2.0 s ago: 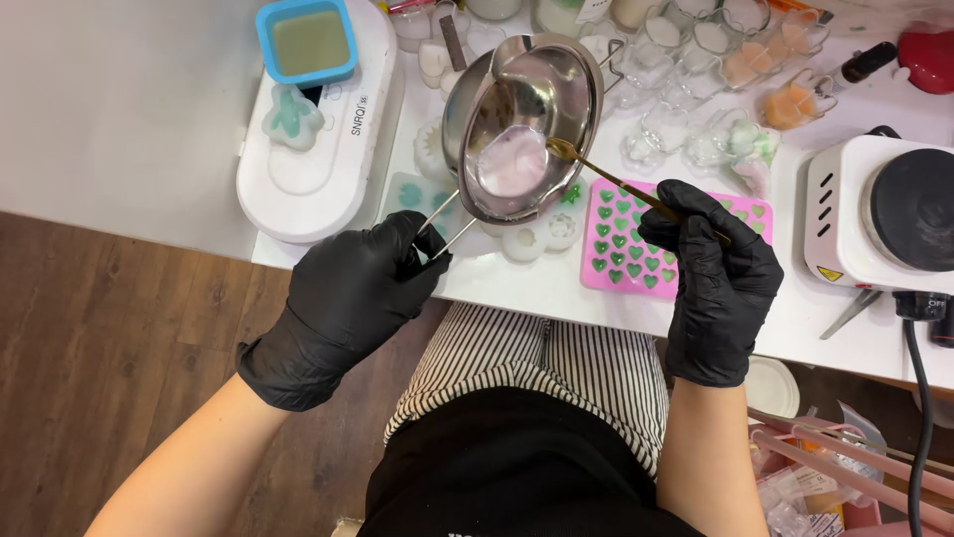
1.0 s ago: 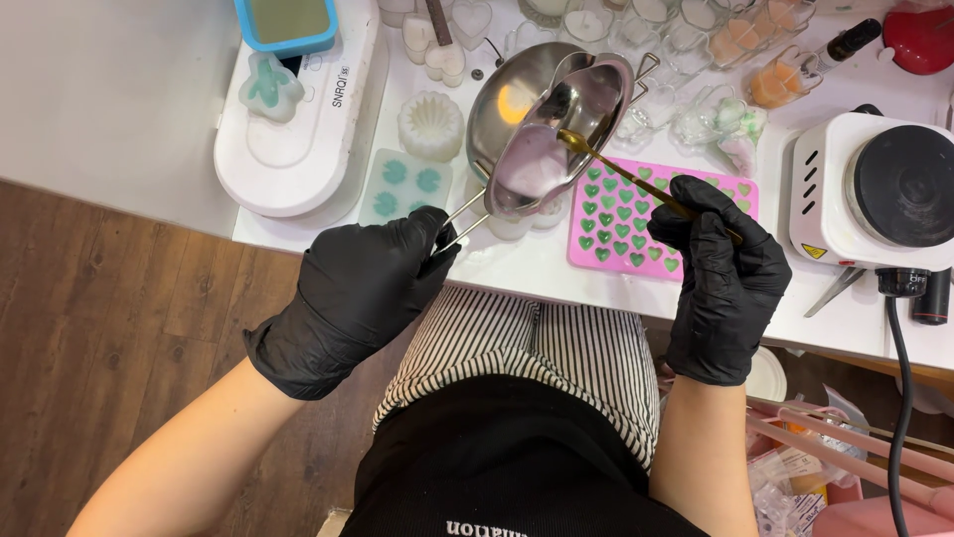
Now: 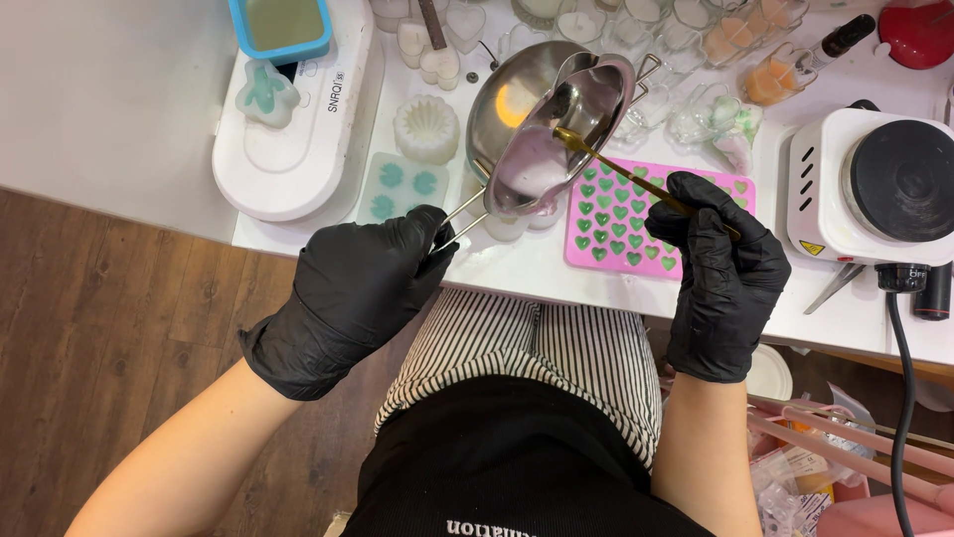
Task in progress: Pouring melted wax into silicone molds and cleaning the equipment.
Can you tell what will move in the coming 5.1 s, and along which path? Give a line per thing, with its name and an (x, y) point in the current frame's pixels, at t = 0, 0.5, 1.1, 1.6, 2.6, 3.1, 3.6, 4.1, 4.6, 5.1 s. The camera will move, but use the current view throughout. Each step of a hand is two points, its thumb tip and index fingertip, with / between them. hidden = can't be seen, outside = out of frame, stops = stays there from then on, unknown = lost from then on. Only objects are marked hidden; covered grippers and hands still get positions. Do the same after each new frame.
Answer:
stainless steel melting pot: (547, 127) (546, 128) (549, 130) (551, 132) (536, 134) (526, 138) (488, 158) (494, 159) (501, 155) (503, 150)
long gold spoon: (642, 182) (645, 183) (646, 187) (646, 188) (643, 195) (639, 197) (620, 202) stops
left hand: (444, 258)/(431, 234) (445, 260)/(430, 235) (447, 257)/(432, 235) (446, 260)/(435, 238) (439, 265)/(427, 229) (430, 276)/(419, 235) (403, 299)/(389, 257) (411, 300)/(392, 271) stops
right hand: (705, 219)/(698, 188) (710, 219)/(700, 191) (711, 221)/(702, 194) (711, 224)/(701, 196) (716, 234)/(701, 204) (713, 234)/(697, 202) (695, 233)/(676, 201) stops

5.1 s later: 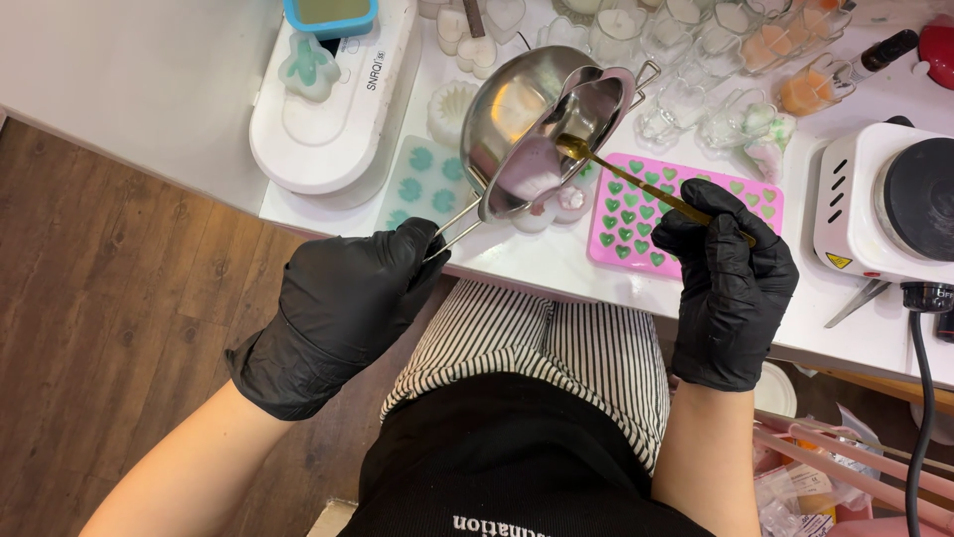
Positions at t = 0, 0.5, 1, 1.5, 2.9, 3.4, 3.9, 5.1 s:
stainless steel melting pot: (544, 130) (547, 131) (550, 131) (550, 132) (557, 131) (524, 124) (513, 125) (552, 111)
left hand: (439, 270)/(427, 244) (440, 270)/(430, 242) (442, 270)/(430, 243) (443, 269)/(428, 244) (435, 263)/(432, 245) (438, 262)/(425, 231) (435, 261)/(428, 245) (451, 243)/(442, 210)

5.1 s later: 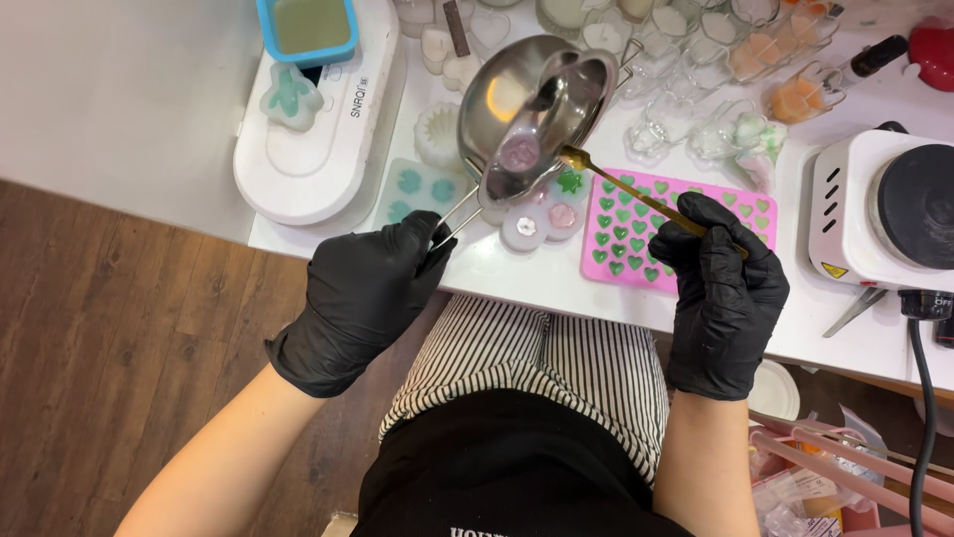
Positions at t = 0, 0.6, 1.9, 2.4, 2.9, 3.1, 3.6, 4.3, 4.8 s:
stainless steel melting pot: (537, 118) (546, 123) (531, 113) (517, 109) (573, 138) (585, 143) (584, 145) (483, 134) (508, 143)
long gold spoon: (650, 201) (654, 205) (653, 205) (651, 206) (674, 211) (672, 209) (675, 205) (650, 194) (637, 204)
left hand: (443, 253)/(433, 220) (442, 252)/(434, 238) (438, 253)/(430, 219) (434, 253)/(432, 225) (463, 267)/(449, 241) (467, 261)/(457, 246) (469, 266)/(462, 247) (402, 275)/(387, 248) (434, 295)/(422, 267)
right hand: (719, 236)/(704, 205) (723, 237)/(706, 206) (720, 240)/(706, 211) (718, 238)/(704, 209) (740, 246)/(724, 216) (731, 241)/(721, 213) (734, 236)/(724, 211) (716, 221)/(703, 195) (703, 238)/(692, 203)

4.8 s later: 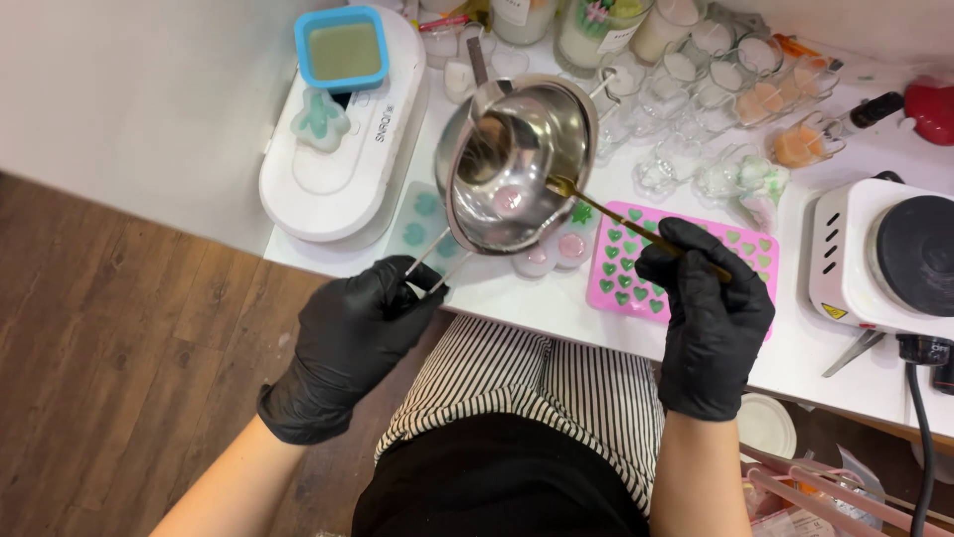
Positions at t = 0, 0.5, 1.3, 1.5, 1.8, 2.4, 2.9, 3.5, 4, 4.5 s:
stainless steel melting pot: (517, 164) (646, 270) (569, 204) (547, 199) (541, 197) (550, 193) (552, 197) (556, 192) stops
long gold spoon: (635, 227) (745, 337) (654, 227) (626, 227) (617, 234) (616, 246) (622, 237) (628, 229) (626, 232) (628, 237)
left hand: (439, 303)/(429, 276) (538, 365)/(531, 348) (474, 322)/(468, 292) (455, 320)/(448, 291) (449, 315)/(438, 293) (459, 306)/(448, 287) (459, 308)/(451, 300) (455, 303)/(453, 291) stops
right hand: (696, 262)/(686, 229) (807, 371)/(813, 353) (702, 266)/(705, 234) (673, 264)/(674, 235) (665, 267)/(667, 239) (663, 268)/(662, 243) (669, 261)/(671, 239) (665, 253)/(667, 229) (664, 257)/(665, 233) (665, 261)/(665, 239)

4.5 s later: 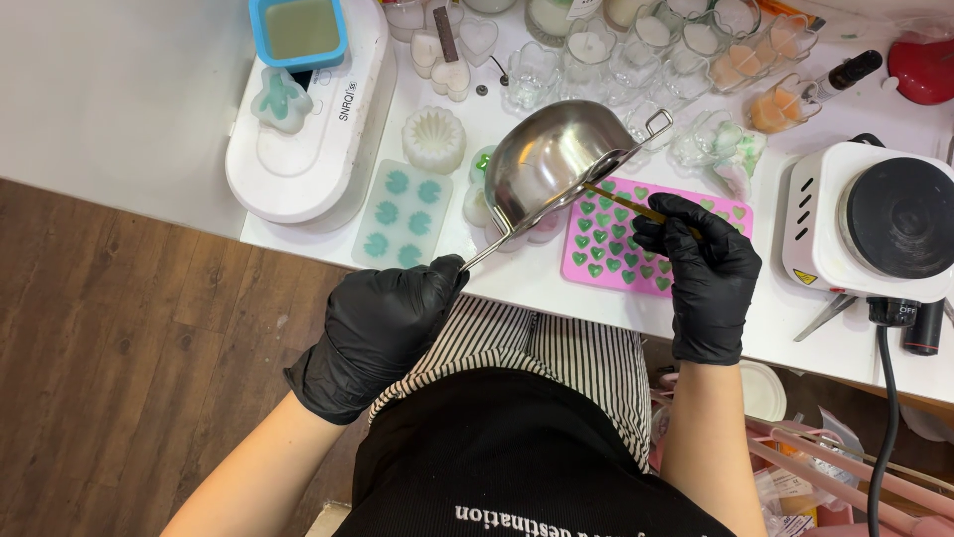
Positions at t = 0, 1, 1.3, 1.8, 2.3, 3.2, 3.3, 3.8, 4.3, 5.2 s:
stainless steel melting pot: (558, 166) (558, 166) (549, 161) (532, 159) (529, 158) (514, 149) (513, 147) (547, 173) (655, 234) outside
long gold spoon: (630, 204) (631, 205) (635, 198) (647, 216) (656, 252) (682, 236) (685, 238) (672, 241) (829, 306) outside
left hand: (450, 280)/(453, 263) (449, 282)/(452, 265) (455, 273)/(441, 261) (448, 288)/(436, 255) (450, 289)/(438, 263) (459, 294)/(455, 279) (460, 292)/(459, 278) (479, 310)/(476, 290) (533, 332)/(538, 322) (817, 308)/(807, 317)
right hand: (669, 227)/(669, 204) (668, 229)/(669, 203) (679, 224)/(679, 198) (704, 242)/(708, 220) (719, 258)/(711, 242) (752, 264)/(754, 243) (750, 269)/(757, 247) (744, 274)/(741, 249) (935, 369)/(915, 356) outside

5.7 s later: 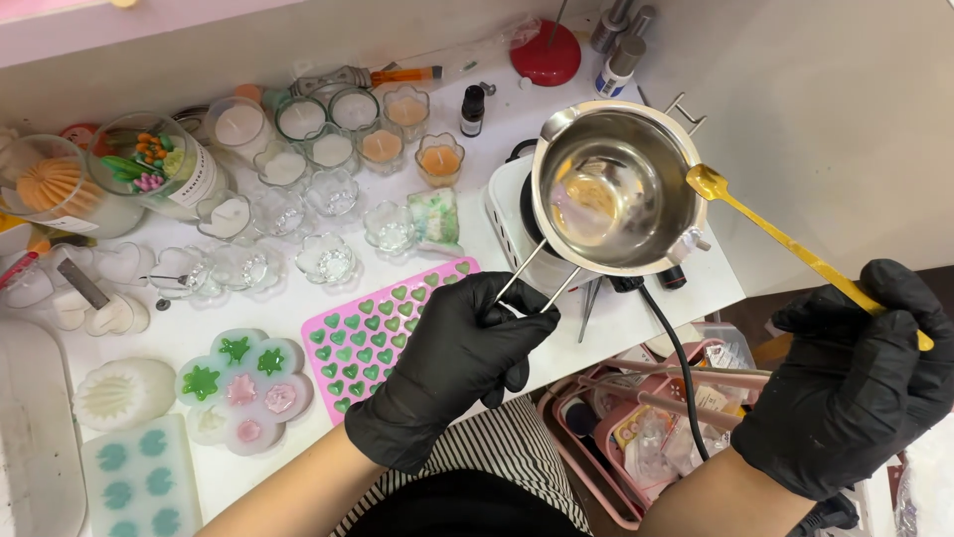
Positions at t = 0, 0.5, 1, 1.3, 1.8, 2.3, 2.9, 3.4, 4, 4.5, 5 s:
stainless steel melting pot: (619, 188) (616, 198) (596, 240) (587, 253) (575, 258) (542, 258) (356, 283) (285, 299) outside outside outside
long gold spoon: (805, 257) (768, 265) (702, 240) (686, 248) (644, 260) (635, 248) (478, 238) (359, 342) outside outside outside
left hand: (547, 317)/(547, 322) (532, 347)/(533, 336) (486, 373)/(478, 342) (479, 376)/(471, 355) (476, 384)/(468, 362) (455, 400)/(447, 371) (326, 455)/(304, 433) (291, 489)/(284, 473) outside outside outside
right hand: (884, 334)/(865, 309) (845, 312)/(842, 292) (732, 256)/(734, 247) (713, 261)/(714, 247) (696, 265)/(699, 253) (672, 248)/(676, 237) (547, 247)/(536, 232) (420, 388)/(382, 372) (248, 464)/(184, 467) (118, 472)/(72, 411) (71, 469)/(15, 417)

